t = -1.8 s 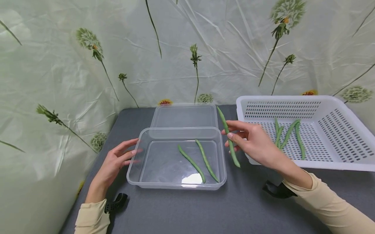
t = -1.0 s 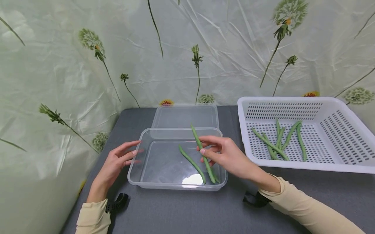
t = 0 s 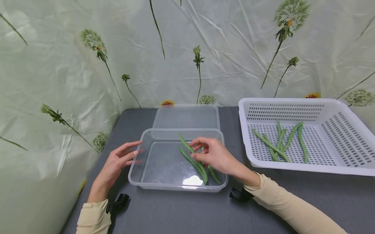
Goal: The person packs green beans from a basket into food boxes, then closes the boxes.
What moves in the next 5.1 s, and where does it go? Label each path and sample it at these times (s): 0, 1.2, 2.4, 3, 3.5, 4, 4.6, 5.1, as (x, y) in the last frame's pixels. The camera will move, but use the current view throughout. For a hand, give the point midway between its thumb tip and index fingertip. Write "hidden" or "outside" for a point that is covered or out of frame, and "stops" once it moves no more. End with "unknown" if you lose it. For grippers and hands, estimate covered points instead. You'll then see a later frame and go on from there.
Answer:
green bean: (193, 155) (189, 166) stops
right hand: (188, 152) (189, 152) (212, 154) (242, 150) (262, 142) (271, 136) (274, 129) (268, 125)

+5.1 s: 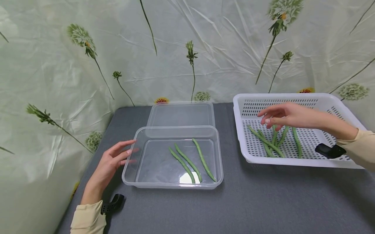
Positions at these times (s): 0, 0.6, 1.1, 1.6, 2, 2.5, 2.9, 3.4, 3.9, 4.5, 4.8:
green bean: (266, 142) (266, 142) (268, 141) (265, 137) (264, 132) (268, 127) (269, 126) (273, 126) (274, 120) (271, 118) (269, 121)
right hand: (262, 121) (258, 130) (255, 135) (257, 132) (257, 126) (261, 121) (264, 118) (265, 115) (268, 111) (268, 109) (264, 112)

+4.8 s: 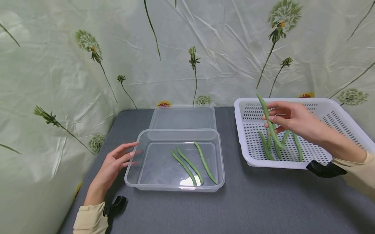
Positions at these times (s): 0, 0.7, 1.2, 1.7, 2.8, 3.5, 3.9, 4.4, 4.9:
green bean: (270, 124) (252, 130) (231, 137) (212, 144) (198, 163) stops
right hand: (264, 115) (249, 121) (228, 128) (209, 136) (193, 151) (202, 150) (220, 147) (247, 136) (258, 129)

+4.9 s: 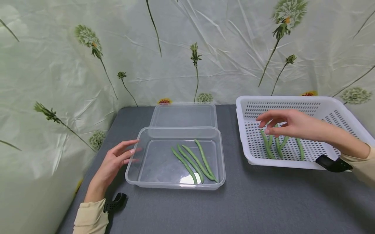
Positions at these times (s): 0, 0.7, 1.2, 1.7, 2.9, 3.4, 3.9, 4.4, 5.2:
green bean: (267, 144) (267, 144) (267, 144) (263, 143) (265, 143) (265, 133) (264, 131) (271, 129) (271, 124)
right hand: (260, 128) (263, 125) (262, 133) (256, 134) (254, 135) (253, 120) (257, 119) (261, 119) (265, 115)

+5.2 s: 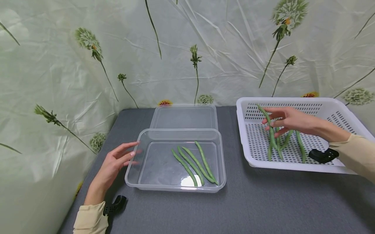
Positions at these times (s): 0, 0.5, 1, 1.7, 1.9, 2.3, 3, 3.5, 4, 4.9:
green bean: (271, 127) (273, 123) (275, 120) (265, 121) (260, 123) (250, 124) (231, 138) (211, 147) (194, 157) (181, 164)
right hand: (265, 117) (269, 115) (268, 111) (260, 113) (256, 114) (247, 117) (226, 131) (204, 140) (185, 153) (180, 158)

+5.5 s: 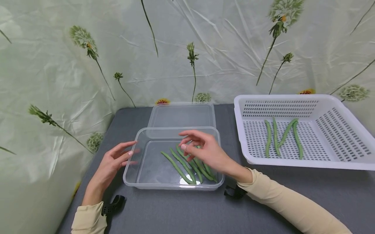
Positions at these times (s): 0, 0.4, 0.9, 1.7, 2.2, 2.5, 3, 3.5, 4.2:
right hand: (178, 144) (190, 142) (213, 144) (265, 122) (276, 115) (275, 116) (276, 119) (276, 127) (273, 130)

